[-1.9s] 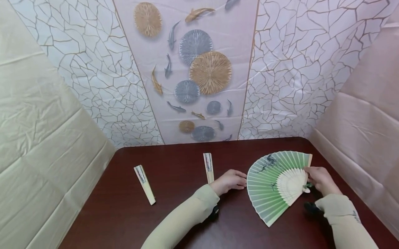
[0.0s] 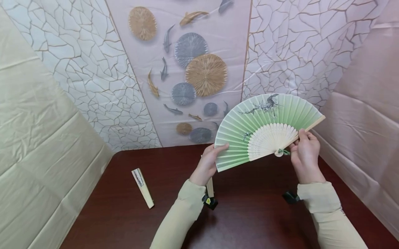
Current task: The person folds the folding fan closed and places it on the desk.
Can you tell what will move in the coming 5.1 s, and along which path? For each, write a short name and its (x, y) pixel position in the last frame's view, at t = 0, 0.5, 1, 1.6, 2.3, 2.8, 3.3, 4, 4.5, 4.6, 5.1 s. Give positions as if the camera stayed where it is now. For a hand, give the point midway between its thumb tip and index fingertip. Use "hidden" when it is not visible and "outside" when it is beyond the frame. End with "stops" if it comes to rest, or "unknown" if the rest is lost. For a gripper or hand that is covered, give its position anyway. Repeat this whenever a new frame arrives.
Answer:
green folding fan: (265, 128) (269, 121) (264, 118) (251, 118) (235, 119) (233, 125) (229, 131) (226, 137) (226, 142) (226, 142) (226, 145)
left hand: (233, 143) (229, 142) (229, 142) (224, 141) (207, 140) (207, 143) (206, 145) (206, 149) (207, 152) (207, 153) (210, 155)

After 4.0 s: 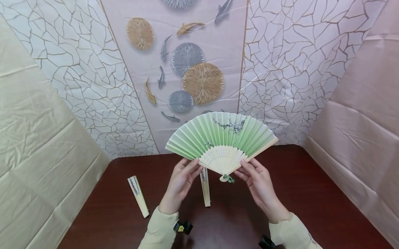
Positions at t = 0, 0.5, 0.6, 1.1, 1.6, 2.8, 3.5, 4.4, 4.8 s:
green folding fan: (223, 144) (222, 149) (222, 149) (222, 153) (222, 154) (222, 162) (221, 165) (221, 168) (221, 169)
left hand: (202, 156) (203, 160) (203, 160) (206, 162) (207, 163) (211, 167) (211, 170) stops
right hand: (243, 157) (242, 162) (242, 162) (241, 165) (240, 165) (238, 172) (234, 174) (233, 177) (232, 177)

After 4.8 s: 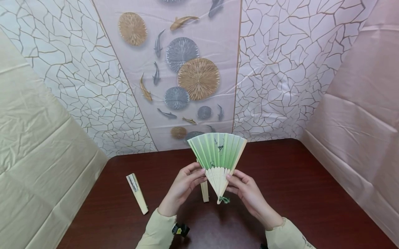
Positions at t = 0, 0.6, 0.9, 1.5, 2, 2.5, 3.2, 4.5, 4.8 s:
green folding fan: (218, 165) (217, 167) (217, 168) (217, 170) (216, 172) (216, 172) (216, 173) stops
right hand: (229, 173) (226, 175) (226, 177) (224, 177) (221, 178) stops

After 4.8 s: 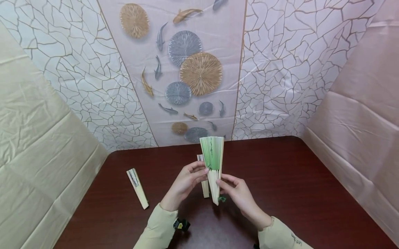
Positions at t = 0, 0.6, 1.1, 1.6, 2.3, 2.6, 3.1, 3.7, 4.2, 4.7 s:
green folding fan: (214, 169) (213, 169) (212, 170) (211, 171) (211, 173) (210, 172) (209, 173) (205, 173) (217, 165) (232, 155)
left hand: (212, 167) (211, 167) (213, 167) (212, 167) (212, 168) (212, 168) (211, 167) (206, 163) (218, 152) (234, 143)
right hand: (220, 176) (218, 178) (217, 181) (217, 179) (216, 181) (215, 181) (214, 185) (214, 192) (223, 183) (236, 173)

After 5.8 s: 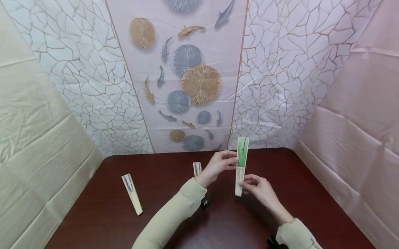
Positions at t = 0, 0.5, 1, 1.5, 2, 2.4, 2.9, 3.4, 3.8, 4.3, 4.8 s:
green folding fan: (241, 166) (243, 172) (247, 174) (248, 176) (250, 180) (249, 181) (250, 183) (251, 185) stops
left hand: (242, 156) (244, 162) (248, 170) (250, 177) (251, 183) (251, 185) (251, 187) stops
right hand: (243, 180) (247, 182) (250, 183) (252, 183) (254, 186) (254, 186) (255, 187) (255, 187) (257, 190) (258, 193) (258, 194)

